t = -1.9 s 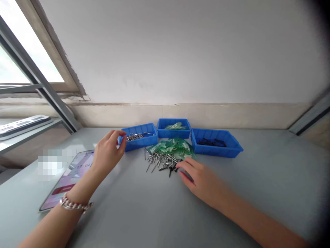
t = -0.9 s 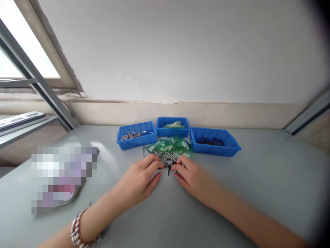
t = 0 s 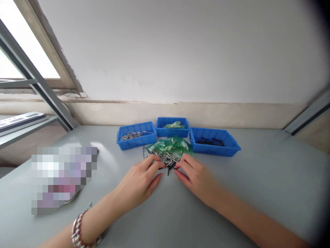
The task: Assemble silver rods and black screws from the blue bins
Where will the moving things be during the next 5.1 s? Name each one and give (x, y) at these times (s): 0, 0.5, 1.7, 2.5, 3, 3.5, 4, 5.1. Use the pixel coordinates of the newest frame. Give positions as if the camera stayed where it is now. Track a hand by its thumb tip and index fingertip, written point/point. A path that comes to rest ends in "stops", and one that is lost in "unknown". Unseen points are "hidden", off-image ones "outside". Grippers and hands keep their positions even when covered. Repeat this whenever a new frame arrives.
black screw: hidden (169, 177) (170, 175) (208, 138) hidden hidden hidden hidden
small green plastic bag: hidden hidden hidden (186, 155) (186, 155) (186, 154) (169, 166) (168, 171)
left hand: (159, 173)/(165, 169) (163, 176)/(166, 176) (163, 176)/(168, 176) (156, 168)/(161, 166) (157, 169)/(162, 167) (157, 171)/(163, 168) (167, 177)/(162, 177) (164, 172)/(155, 184)
right hand: (176, 169)/(176, 170) (172, 179)/(172, 178) (173, 175)/(170, 176) (209, 137)/(210, 137) (194, 147)/(194, 148) (194, 148)/(192, 152) (180, 162)/(182, 166) (173, 176)/(178, 182)

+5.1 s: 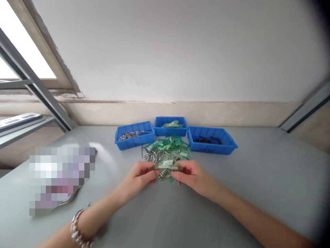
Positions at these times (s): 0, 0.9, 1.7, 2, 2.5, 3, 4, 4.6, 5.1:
small green plastic bag: (167, 169) (167, 169) (166, 168) (165, 165) (164, 170) (166, 170) (169, 168) (167, 173) (166, 153)
left hand: (162, 171)/(153, 183) (160, 167)/(153, 183) (166, 173)/(155, 183) (163, 169)/(157, 177) (159, 168)/(163, 157) (158, 175)/(165, 159) (161, 173)/(166, 157) (165, 174)/(162, 163) (155, 158)/(153, 149)
right hand: (171, 174)/(176, 181) (171, 172)/(177, 180) (171, 171)/(177, 179) (170, 167)/(173, 176) (174, 169)/(168, 159) (171, 173)/(168, 160) (173, 172)/(180, 176) (168, 179)/(174, 184) (170, 154)/(177, 165)

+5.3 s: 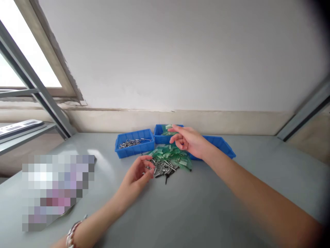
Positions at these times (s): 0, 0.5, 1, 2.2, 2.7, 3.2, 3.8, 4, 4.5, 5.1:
left hand: (155, 167)/(153, 159) (154, 176)/(157, 167) (154, 178)/(159, 171) (159, 181)/(160, 185) (157, 181)/(161, 183) (157, 181)/(159, 182) (157, 181)/(161, 179) (159, 182)/(161, 179) (157, 181)/(161, 181) (156, 180)/(160, 181)
right hand: (172, 128)/(169, 135) (181, 167)/(179, 168) (176, 173)/(176, 174) (175, 176)/(171, 177) (172, 178)/(170, 180) (175, 179)/(169, 182) (175, 178)/(170, 181) (175, 178)/(169, 178) (175, 180)/(168, 179) (175, 181)/(168, 179)

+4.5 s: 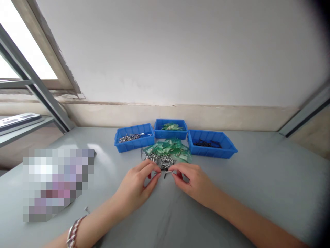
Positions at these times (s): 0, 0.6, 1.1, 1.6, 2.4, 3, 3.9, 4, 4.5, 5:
silver rod: hidden hidden hidden hidden hidden (152, 173) (158, 174) (160, 173) (159, 173) (142, 152)
left hand: (157, 175)/(161, 175) (156, 174)/(160, 174) (156, 174)/(160, 174) (156, 174)/(161, 172) (141, 157)/(142, 155) (141, 176)/(150, 171) (156, 174)/(159, 172) (157, 174)/(159, 173) (156, 174)/(159, 175) (142, 154)/(143, 153)
right hand: (175, 174)/(168, 172) (174, 175)/(168, 173) (175, 174)/(169, 175) (175, 173)/(168, 174) (176, 175)/(169, 175) (175, 175)/(169, 177) (171, 176)/(168, 182) (172, 174)/(169, 181) (172, 175)/(165, 171) (174, 175)/(167, 173)

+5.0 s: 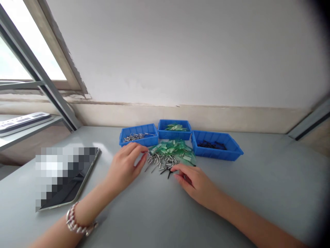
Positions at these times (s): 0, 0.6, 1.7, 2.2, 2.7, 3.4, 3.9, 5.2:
silver rod: (146, 152) (130, 140) hidden hidden hidden hidden hidden hidden
black screw: hidden hidden hidden hidden hidden (170, 179) (169, 187) (173, 196)
black screw: hidden hidden hidden hidden (174, 170) (173, 173) (173, 182) (171, 180)
left hand: (146, 154)/(148, 153) (129, 140)/(129, 140) unknown
right hand: (178, 176)/(171, 173) (177, 176)/(171, 177) (177, 177)/(172, 182) (182, 170)/(177, 167) (182, 170)/(177, 169) (179, 172)/(176, 174) (177, 181)/(174, 179) (178, 180)/(173, 181)

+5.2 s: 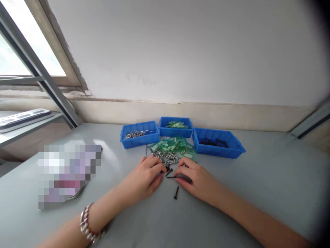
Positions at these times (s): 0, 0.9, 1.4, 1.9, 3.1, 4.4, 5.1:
black screw: (172, 177) (170, 178) (171, 182) (171, 182) (209, 140) hidden hidden
silver rod: hidden hidden hidden hidden hidden (150, 152) (172, 171)
left hand: (161, 175)/(166, 175) (166, 180)/(169, 177) (165, 179)/(169, 181) (165, 179)/(169, 180) (149, 161)/(153, 158) (148, 153)/(150, 155) (166, 171)/(166, 173)
right hand: (179, 177)/(174, 178) (178, 179)/(173, 180) (174, 184)/(171, 180) (175, 182)/(172, 180) (212, 138)/(211, 137) (207, 141)/(206, 141) (180, 176)/(177, 176)

